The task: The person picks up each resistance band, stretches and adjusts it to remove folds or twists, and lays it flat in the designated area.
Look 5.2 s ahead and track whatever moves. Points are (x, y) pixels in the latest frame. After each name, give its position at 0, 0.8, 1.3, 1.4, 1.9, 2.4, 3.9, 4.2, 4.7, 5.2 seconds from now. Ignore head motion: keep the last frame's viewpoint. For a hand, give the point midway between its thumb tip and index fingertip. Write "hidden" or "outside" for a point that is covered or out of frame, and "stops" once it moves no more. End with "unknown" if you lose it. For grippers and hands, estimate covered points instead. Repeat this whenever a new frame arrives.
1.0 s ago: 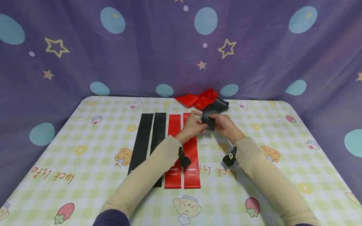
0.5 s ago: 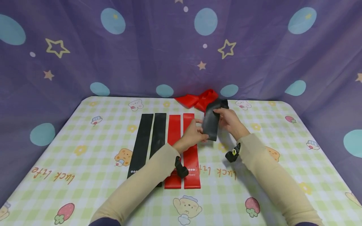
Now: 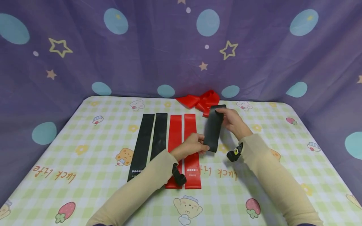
black resistance band: (214, 121) (216, 129) (217, 133) (218, 133) (218, 133) (217, 131) (208, 133) (209, 136) (207, 139) (203, 143)
left hand: (205, 146) (200, 160) (198, 165) (197, 165) (192, 157) (183, 147) (168, 116) (171, 111) (178, 106) (184, 106)
right hand: (212, 109) (217, 104) (222, 101) (224, 100) (234, 102) (240, 106) (236, 139) (234, 148) (229, 163) (218, 173)

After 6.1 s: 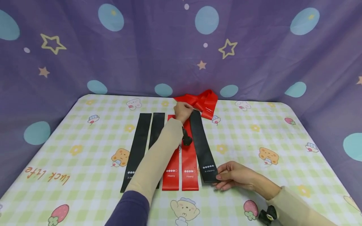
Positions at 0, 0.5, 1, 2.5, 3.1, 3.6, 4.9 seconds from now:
black resistance band: (201, 144) (204, 147) (204, 148) (205, 148) (207, 152) stops
left hand: (188, 108) (196, 109) (194, 111) (193, 112) (198, 113) (204, 115) (205, 114)
right hand: (211, 178) (213, 182) (211, 185) (217, 187) (219, 151) (220, 124) (214, 114)

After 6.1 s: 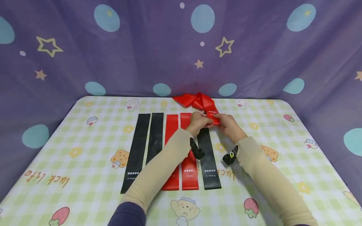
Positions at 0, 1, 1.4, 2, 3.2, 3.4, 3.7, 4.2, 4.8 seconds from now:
red resistance band: (208, 104) (214, 113) (217, 112) (220, 119) (223, 133) (223, 135) (223, 138) (223, 144) (224, 148)
left hand: (206, 120) (208, 136) (211, 141) (213, 148) (219, 162) (221, 165) (222, 170) (228, 177) (230, 182)
right hand: (209, 115) (213, 108) (216, 105) (219, 102) (219, 105) (219, 107) (218, 108) (216, 109) (216, 112)

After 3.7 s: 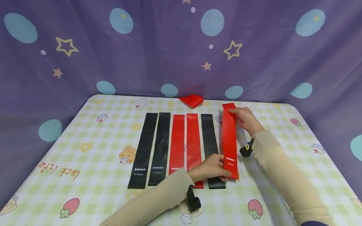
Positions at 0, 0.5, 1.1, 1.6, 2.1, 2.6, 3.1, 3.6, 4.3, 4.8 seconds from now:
red resistance band: (229, 138) (229, 144) (229, 148) (230, 150) stops
left hand: (227, 170) (233, 177) (235, 182) (231, 184) (225, 185) (214, 164) (198, 141) (188, 123) (182, 106) (183, 109)
right hand: (225, 109) (222, 110) (223, 114) (224, 113) (228, 113) (227, 112) (218, 109) (206, 103) (194, 101) (191, 103)

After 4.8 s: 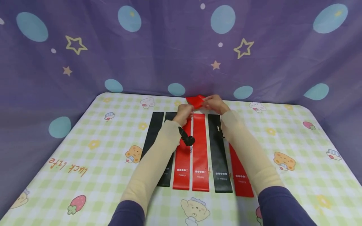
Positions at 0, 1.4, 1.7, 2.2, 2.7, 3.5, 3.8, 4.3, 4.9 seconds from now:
red resistance band: (196, 102) (200, 102) (201, 102) (202, 100) (205, 103) (214, 104) (216, 107) (220, 117) (225, 128)
left hand: (190, 109) (192, 100) (194, 99) (197, 100) (201, 105) (209, 121) (210, 130) (216, 146) (225, 160)
right hand: (198, 103) (199, 104) (200, 102) (200, 95) (204, 92) (211, 90) (214, 90) (218, 95) (222, 97)

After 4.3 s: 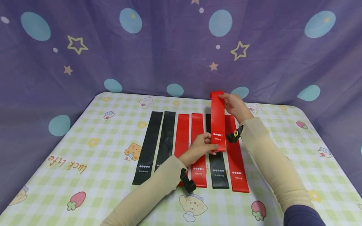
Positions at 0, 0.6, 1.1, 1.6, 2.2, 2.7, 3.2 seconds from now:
red resistance band: (218, 116) (222, 127) (228, 135) (236, 143) (246, 150) (252, 152) (251, 152)
left hand: (213, 144) (222, 157) (230, 166) (238, 176) (249, 184) (255, 185) (254, 187)
right hand: (215, 95) (219, 97) (223, 103) (230, 109) (241, 116) (245, 118) (242, 119)

